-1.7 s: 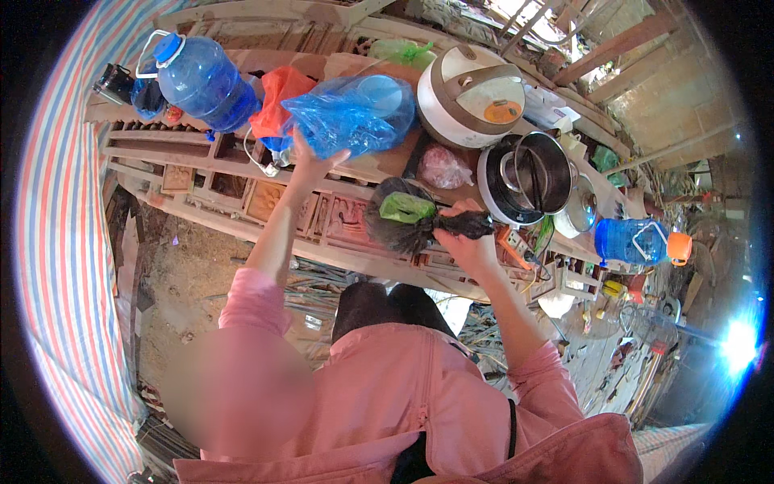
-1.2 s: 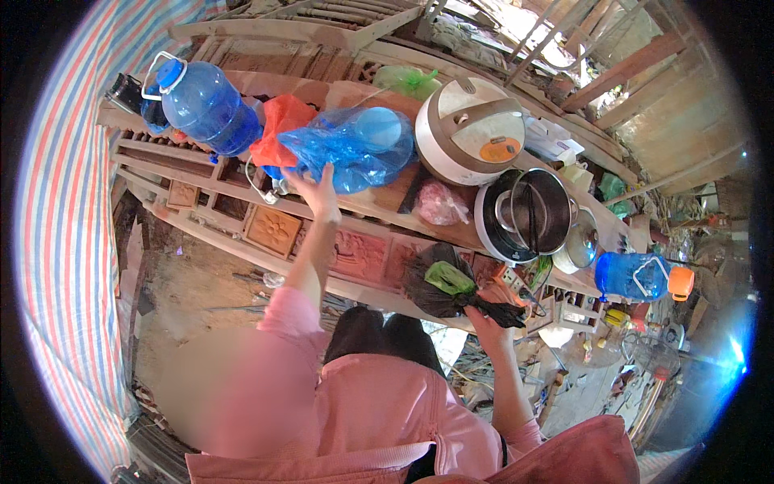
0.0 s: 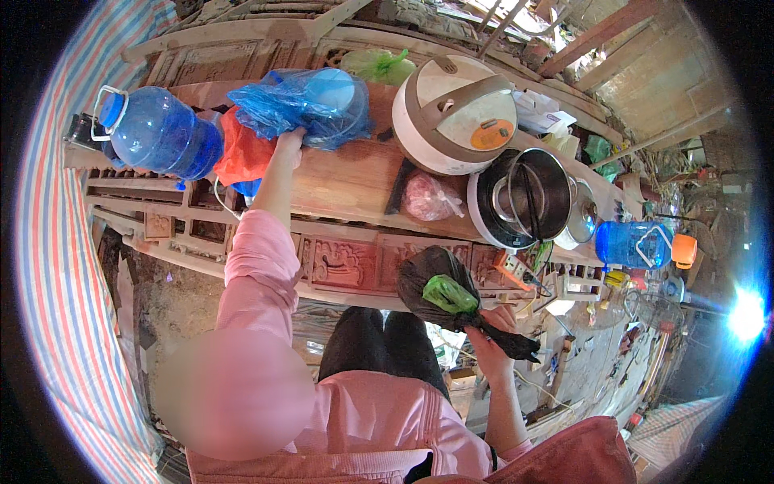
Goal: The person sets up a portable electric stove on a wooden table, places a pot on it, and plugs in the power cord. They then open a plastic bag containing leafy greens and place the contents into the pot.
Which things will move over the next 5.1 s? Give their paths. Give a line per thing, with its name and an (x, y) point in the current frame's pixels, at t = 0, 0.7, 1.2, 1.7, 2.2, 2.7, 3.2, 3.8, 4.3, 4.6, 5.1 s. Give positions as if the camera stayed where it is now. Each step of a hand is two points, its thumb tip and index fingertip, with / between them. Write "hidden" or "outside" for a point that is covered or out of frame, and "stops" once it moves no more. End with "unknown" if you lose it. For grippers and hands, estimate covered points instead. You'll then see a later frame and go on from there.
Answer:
blue plastic bag of bowls: (307, 108) (281, 109) stops
black plastic bag with green inner bag: (440, 289) (376, 236) (333, 177) (345, 183) (348, 180) (339, 184) (337, 172) (334, 155) (325, 178) stops
left hand: (303, 125)/(303, 119) (284, 221)/(281, 208) (290, 207)/(290, 193) (324, 159)/(316, 147) (341, 161)/(327, 144) (294, 171)/(284, 156) (308, 158)/(301, 151) (252, 143)/(249, 140) (267, 187)/(256, 168) (301, 183)/(300, 159) (294, 195)/(289, 170)
right hand: (467, 330)/(476, 316) (401, 245)/(413, 227) (353, 165)/(359, 150) (356, 162)/(369, 151) (351, 138)/(364, 131) (407, 141)/(408, 127) (355, 143)/(356, 136) (411, 108)/(411, 102) (406, 153)/(402, 137) (374, 180)/(370, 166) (349, 205)/(337, 185)

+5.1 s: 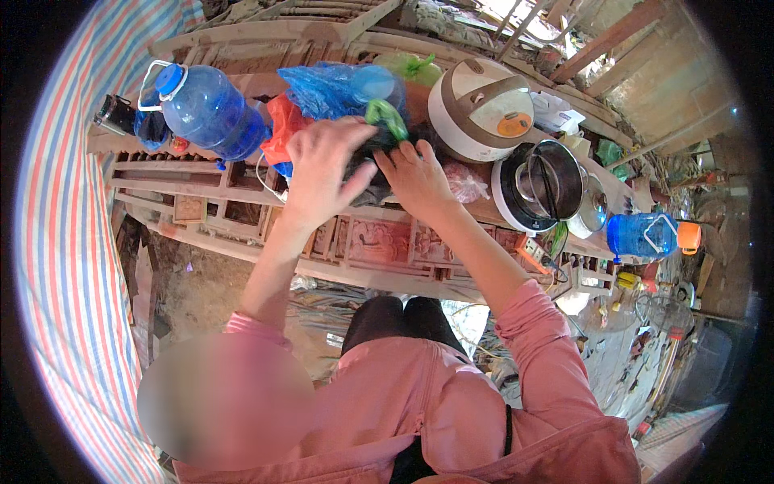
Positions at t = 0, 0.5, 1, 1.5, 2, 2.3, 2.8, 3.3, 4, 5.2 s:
black plastic bag with green inner bag: (377, 155) (378, 163) (370, 159) (366, 159) (364, 155) (372, 157) (376, 170) stops
left hand: (355, 160)/(354, 137) (353, 199)/(361, 179) (308, 178)/(312, 146) (306, 174)/(307, 139) (320, 183)/(303, 175) (352, 198)/(346, 184) (360, 228)/(329, 212) (380, 241)/(349, 232) (367, 247)/(337, 238) (372, 244)/(347, 237)
right hand: (395, 178)/(385, 160) (416, 210)/(406, 200) (423, 158)/(419, 137) (409, 168)/(421, 155) (408, 148)/(391, 108) (411, 193)/(398, 186) (427, 181)/(414, 144) (433, 191)/(412, 162) (399, 178)/(394, 176) (406, 164)/(396, 153)

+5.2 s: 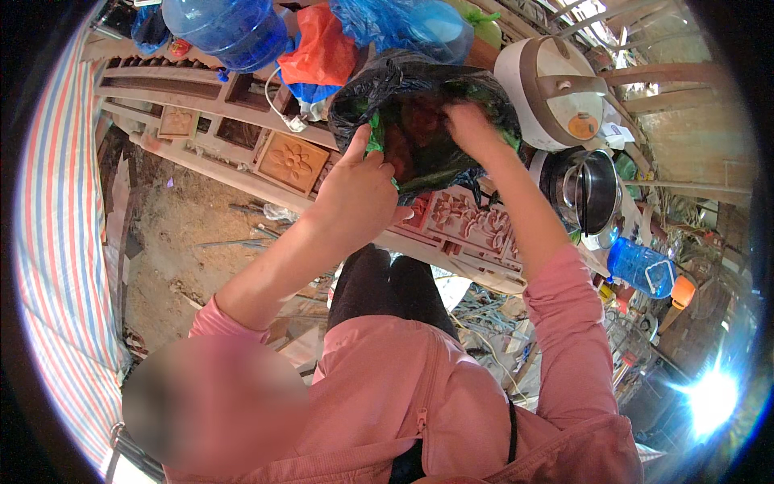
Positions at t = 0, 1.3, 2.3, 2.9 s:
black plastic bag with green inner bag: (417, 123) (427, 125) (407, 121) (400, 121)
small jar with green lid: hidden hidden (409, 74) (414, 118)
left hand: (401, 213)/(372, 196) (395, 199)/(372, 185) (361, 134)/(343, 120) (348, 100)/(343, 82)
right hand: (449, 121)/(439, 105) (455, 93)/(456, 75) (422, 89)/(411, 46) (427, 122)/(411, 73)

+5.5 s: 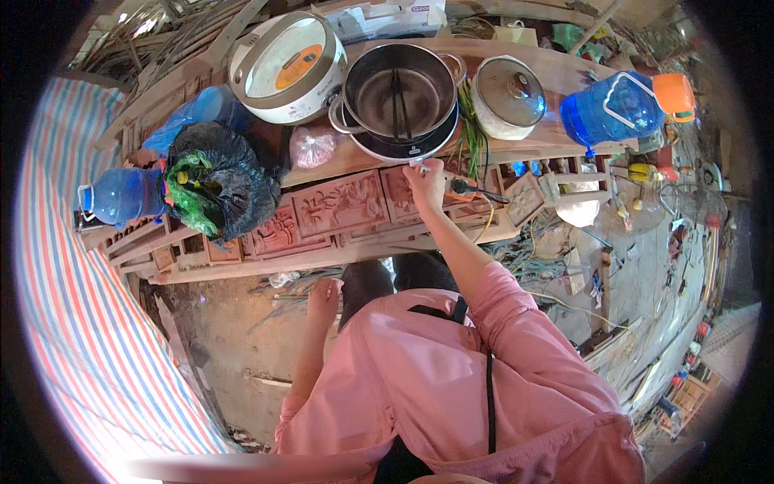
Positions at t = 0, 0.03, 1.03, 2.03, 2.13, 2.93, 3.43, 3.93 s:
clear bag of pink meat: (312, 146) (312, 146) (312, 146) (339, 187) (341, 181) (320, 151) (314, 151) (305, 154)
left hand: (337, 280)/(335, 281) (337, 284)/(335, 286) (317, 184)/(307, 173) (336, 189)/(332, 175) (332, 194)/(327, 179) (291, 163)/(286, 144) (280, 162)/(273, 158) (283, 186)/(282, 181)
right hand: (409, 169)/(426, 166) (409, 168)/(425, 165) (417, 207)/(427, 193) (325, 189)/(327, 183) (332, 192)/(333, 187) (336, 146)/(338, 140) (337, 146)/(341, 138) (327, 155)/(316, 150)

